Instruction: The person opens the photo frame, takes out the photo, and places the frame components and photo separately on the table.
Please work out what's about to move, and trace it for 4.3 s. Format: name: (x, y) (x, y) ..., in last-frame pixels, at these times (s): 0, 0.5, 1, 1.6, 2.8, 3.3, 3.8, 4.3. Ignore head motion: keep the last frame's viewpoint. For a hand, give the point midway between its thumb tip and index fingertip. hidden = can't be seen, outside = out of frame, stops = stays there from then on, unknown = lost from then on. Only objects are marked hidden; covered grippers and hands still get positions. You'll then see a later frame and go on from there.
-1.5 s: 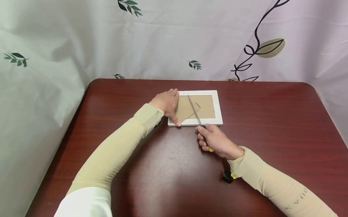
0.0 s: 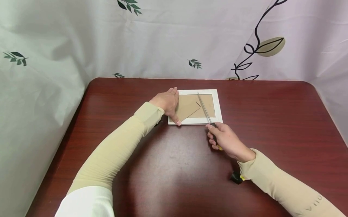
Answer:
screwdriver with black and yellow handle: (210, 121) (220, 119) (231, 119) (258, 118) (277, 119) stops
right hand: (206, 130) (216, 126) (228, 126) (257, 122) (280, 122) (280, 122) (271, 118) (220, 124)

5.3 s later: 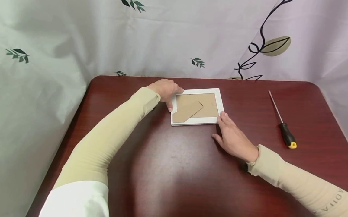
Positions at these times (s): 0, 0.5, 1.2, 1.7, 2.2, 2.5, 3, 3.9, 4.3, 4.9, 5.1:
left hand: (172, 103) (171, 107) (170, 112) (173, 120) (179, 127) (184, 131) (191, 133) (180, 125) (181, 126) (181, 122) (183, 121)
right hand: (214, 127) (216, 122) (219, 116) (218, 110) (215, 102) (214, 101) (209, 95) (210, 85) (209, 88) (209, 87) (210, 85)

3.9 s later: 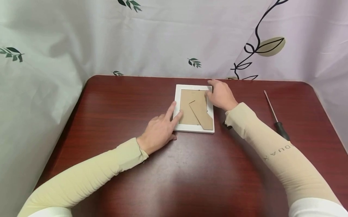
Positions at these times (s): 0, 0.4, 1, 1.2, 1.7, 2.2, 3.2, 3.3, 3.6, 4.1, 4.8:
white photo frame: (194, 108) (194, 108) (194, 106) (195, 105) (196, 101) (192, 97) (191, 98) (190, 98) (192, 97) (191, 96) (195, 95)
brown backing board with stand: (194, 107) (194, 108) (194, 106) (195, 105) (198, 102) (197, 99) (195, 101) (194, 101) (195, 101) (194, 100) hidden
left hand: (177, 125) (178, 126) (178, 122) (180, 120) (177, 112) (185, 113) (182, 110) (183, 108) (186, 112) (190, 115) (190, 119)
right hand: (207, 85) (205, 87) (206, 87) (207, 85) (206, 83) (201, 83) (201, 85) (201, 85) (202, 85) (202, 85) (199, 86)

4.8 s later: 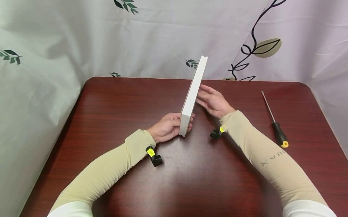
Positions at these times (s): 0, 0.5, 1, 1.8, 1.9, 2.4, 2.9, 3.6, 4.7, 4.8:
white photo frame: (192, 96) (193, 97) (195, 100) (197, 103) (198, 104) (199, 106) (199, 107) (198, 107) (185, 102) (180, 102)
photo of a potted plant: hidden (191, 99) (195, 100) (197, 103) (197, 104) (199, 107) stops
clear cover sheet: hidden (191, 99) (194, 100) (197, 103) (197, 104) (198, 107) stops
left hand: (188, 119) (185, 115) (183, 114) (180, 111) (180, 109) (180, 111) (182, 111) (182, 111) (166, 103) (161, 103)
right hand: (197, 87) (203, 79) (208, 82) (210, 99) (210, 100) (211, 104) (210, 106) (210, 106) (201, 97) (197, 97)

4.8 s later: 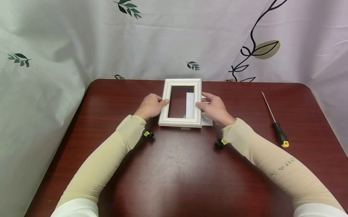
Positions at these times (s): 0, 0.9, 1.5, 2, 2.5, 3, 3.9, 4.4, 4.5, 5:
white photo frame: (181, 102) (146, 102) (133, 105) stops
clear cover sheet: (192, 108) (192, 108) (192, 108) (192, 108) (192, 108) (192, 108) (201, 108) (205, 108) (206, 108) (214, 108)
left hand: (163, 104) (127, 100) (112, 103) (111, 104) (120, 92) (170, 97) (198, 113) (194, 111) stops
right hand: (198, 98) (160, 100) (144, 105) (145, 107) (167, 101) (192, 104) (198, 112) (202, 112) (203, 112) (211, 112)

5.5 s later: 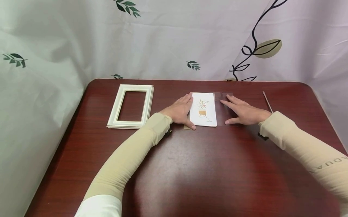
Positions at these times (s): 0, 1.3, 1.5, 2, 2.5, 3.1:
brown backing board with stand: (188, 127) (188, 127) (188, 127) (188, 127) (186, 125) (189, 110)
clear cover sheet: (225, 109) (242, 110) stops
right hand: (222, 112) (239, 109) (226, 106) (199, 112) (204, 112) (206, 112)

